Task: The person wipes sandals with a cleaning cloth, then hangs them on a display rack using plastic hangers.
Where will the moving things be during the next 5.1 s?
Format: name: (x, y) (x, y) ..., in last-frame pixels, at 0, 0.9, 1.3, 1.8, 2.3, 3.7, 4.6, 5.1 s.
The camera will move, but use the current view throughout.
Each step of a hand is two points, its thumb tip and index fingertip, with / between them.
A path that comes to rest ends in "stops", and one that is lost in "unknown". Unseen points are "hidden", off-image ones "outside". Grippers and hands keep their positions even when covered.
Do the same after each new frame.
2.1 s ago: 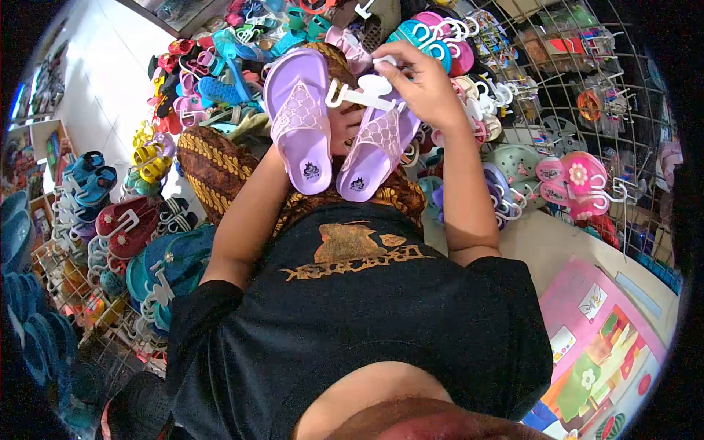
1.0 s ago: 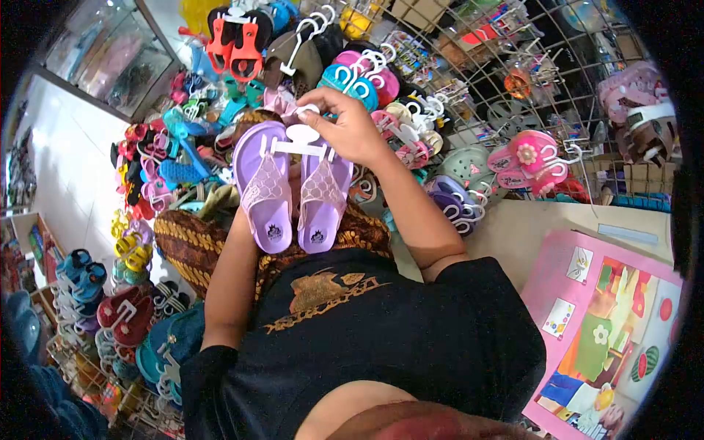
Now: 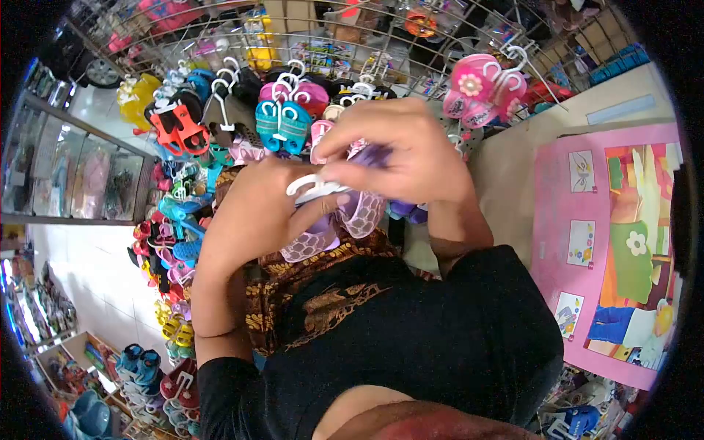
purple sandals on white hanger: (336, 214) (360, 192) (361, 196) (348, 197) (278, 171) (263, 197) (288, 206) (277, 206)
pink flower sandals on hanger: (484, 91) (480, 92) (484, 108) (509, 161) (412, 99) (376, 60) (378, 62) (381, 63)
left hand: (332, 200)/(315, 185) (359, 192)/(343, 170) (358, 192)/(345, 172) (347, 197)/(329, 177) (265, 162)/(253, 146) (246, 199)/(238, 188) (282, 201)/(270, 188) (267, 203)/(259, 189)
right hand: (332, 162)/(329, 149) (518, 68)/(518, 73) (541, 95)/(536, 96) (583, 140)/(571, 136) (475, 30)/(474, 43) outside outside/(414, 2) (410, 45)/(425, 35)

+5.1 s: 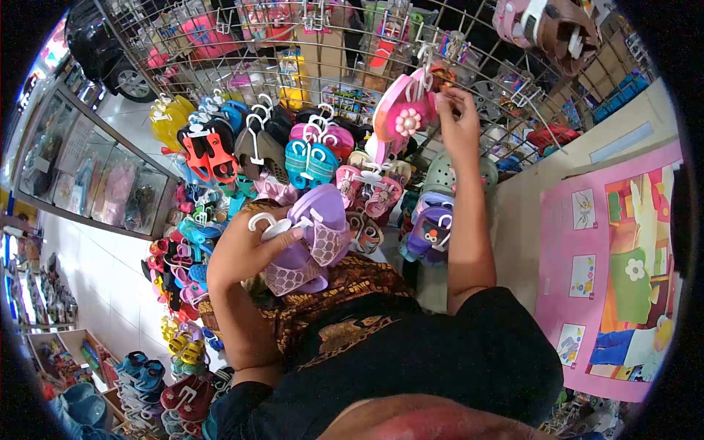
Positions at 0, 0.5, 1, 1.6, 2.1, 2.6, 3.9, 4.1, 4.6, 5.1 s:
purple sandals on white hanger: (308, 240) (312, 237) (311, 219) (483, 191) (503, 191) (501, 209) (489, 152) (487, 150) (499, 136) (493, 136)
pink flower sandals on hanger: (405, 113) (397, 106) (401, 102) stops
left hand: (300, 236)/(292, 223) (306, 235)/(295, 227) (297, 216)/(289, 206) (529, 176)/(509, 158) (557, 185)/(546, 167) (560, 201)/(554, 181) (518, 134)/(513, 118) (518, 136)/(511, 114) (491, 153)/(493, 115) (460, 178)/(474, 164)
right hand: (431, 99)/(444, 88) (376, 115)/(409, 78) (388, 138)/(408, 104) (522, 222)/(523, 192) (532, 220)/(536, 202) (527, 234)/(528, 206) (545, 128)/(547, 120) (538, 131)/(541, 120) (513, 144)/(538, 141) (500, 178)/(526, 175)

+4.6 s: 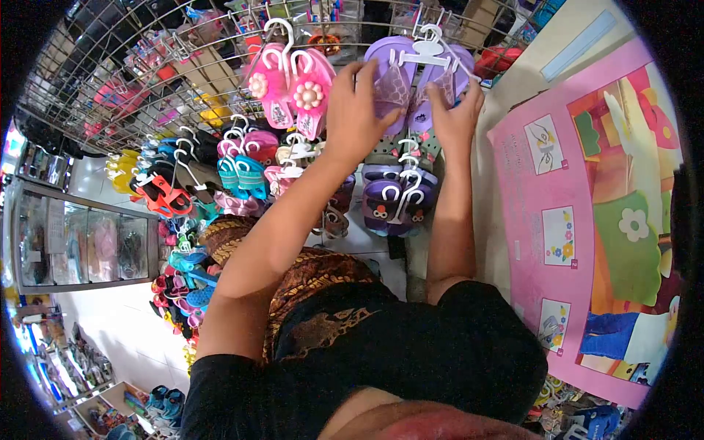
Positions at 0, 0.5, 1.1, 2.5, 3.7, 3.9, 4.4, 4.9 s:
small blue slide with yellow cartoon strap: hidden hidden hidden (203, 298) (199, 312) (192, 304) (201, 296) (181, 310)
left hand: (399, 107)/(382, 64) (363, 151)/(368, 131) (181, 282)/(181, 286) (202, 293)/(208, 305) (186, 305)/(180, 319) (199, 294)/(193, 305) (214, 283)/(207, 288) (197, 293)/(189, 302)
right hand: (433, 87)/(467, 72) (404, 138)/(438, 124) (229, 287)/(213, 251) (198, 254)/(198, 238) stops

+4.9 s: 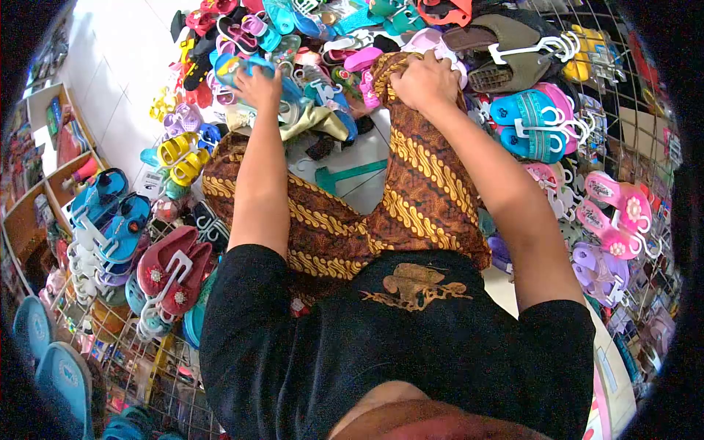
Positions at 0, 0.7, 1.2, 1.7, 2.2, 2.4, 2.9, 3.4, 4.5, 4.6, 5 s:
blue flip-flop with printed white strap: (341, 115) (341, 115) (345, 122) (313, 76) (295, 71) (283, 59) (280, 62) (269, 50) (249, 48) (250, 48) (437, 61)
blue flip-flop with printed white strap: hidden hidden hidden hidden hidden hidden (290, 18) (290, 18) (307, 20) (312, 22) (419, 156)
white plastic hanger: hidden hidden hidden (275, 57) (255, 56) (257, 47) (223, 56) (256, 60) (240, 56) (223, 41) hidden
left hand: (281, 70)/(256, 67) (338, 102)/(334, 90) (336, 106)/(326, 97) (290, 59)/(278, 57) (266, 59)/(261, 59) (268, 49)/(259, 53) (236, 52)/(227, 58) (280, 56)/(276, 53) (261, 62)/(250, 53) (261, 60)/(251, 50) (412, 96)/(406, 70)
right hand: (398, 75)/(415, 61) (396, 73)/(412, 62) (399, 75)/(415, 62) (407, 75)/(417, 66) (309, 60)/(319, 55) (292, 48)/(300, 50) (285, 37)/(294, 47) (282, 23)/(283, 37) (302, 15)/(311, 11) (302, 3)/(312, 3) (465, 123)/(449, 102)

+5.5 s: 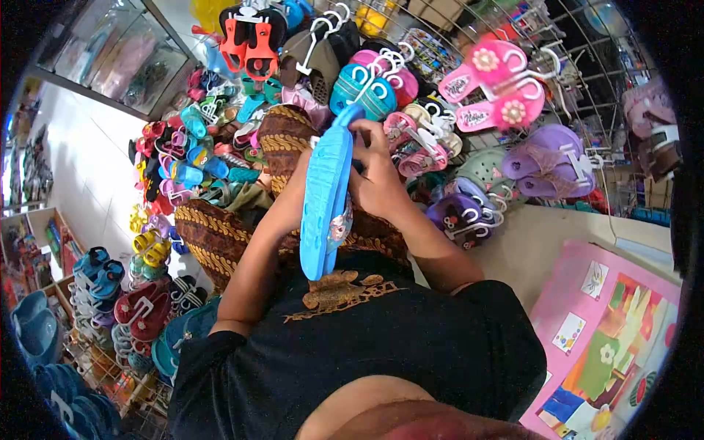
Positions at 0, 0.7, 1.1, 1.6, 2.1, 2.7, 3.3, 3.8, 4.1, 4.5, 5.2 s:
blue flip-flop with printed white strap: (350, 117) (357, 226) (337, 191) (333, 196) (331, 199) (332, 195) (334, 194) (341, 200) (341, 200) (327, 204) (333, 200)
blue flip-flop with printed white strap: (327, 200) (314, 207) (292, 201) (289, 208) (285, 213) (287, 206) (289, 207) (292, 210) (291, 210) (283, 208) (273, 203)
white plastic hanger: hidden hidden hidden hidden hidden (336, 110) (340, 127) (306, 176) (297, 160) (294, 157) (278, 149)
left hand: (335, 193)/(333, 154) (279, 154)/(315, 154) (274, 165)/(288, 152) (286, 159)/(313, 143) (256, 163)/(310, 140) (269, 159)/(301, 147) (276, 165)/(301, 155) (281, 168)/(301, 160) (279, 165)/(299, 157) (244, 155)/(274, 157) (258, 165)/(263, 160)
right hand: (337, 165)/(335, 149) (323, 180)/(336, 178) (341, 169)/(339, 167) (333, 149)/(333, 143) (321, 141)/(309, 146) (372, 103)/(360, 105) (369, 130)/(366, 126) (334, 169)/(327, 166) (324, 158)/(317, 154) (319, 156)/(313, 152) (334, 165)/(332, 151)

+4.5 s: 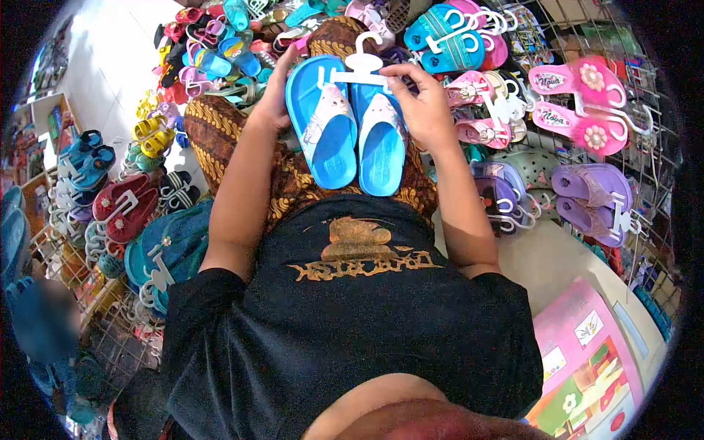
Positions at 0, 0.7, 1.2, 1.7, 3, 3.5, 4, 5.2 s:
blue flip-flop with printed white strap: (381, 134) (383, 133) (398, 118) (432, 119) (568, 294) (511, 188) (337, 63) (278, 61)
blue flip-flop with printed white strap: (323, 122) (314, 112) (320, 123) (353, 112) (590, 278) (449, 142) (277, 76) (230, 90)
white plastic hanger: (361, 68) (342, 54) (361, 75) (402, 63) (599, 287) (512, 132) (280, 28) (250, 48)
left hand: (299, 48)/(333, 62) (312, 64)/(318, 62) (329, 77)/(330, 75) (361, 62)/(360, 51) (605, 282)/(614, 257) (487, 107)/(484, 103) (260, 28)/(281, 24) (223, 52)/(239, 47)
right hand: (392, 78)/(386, 72) (399, 96)/(400, 80) (417, 75)/(414, 57) (447, 94)/(457, 67) (589, 298)/(599, 292) (527, 170)/(537, 153) outside outside

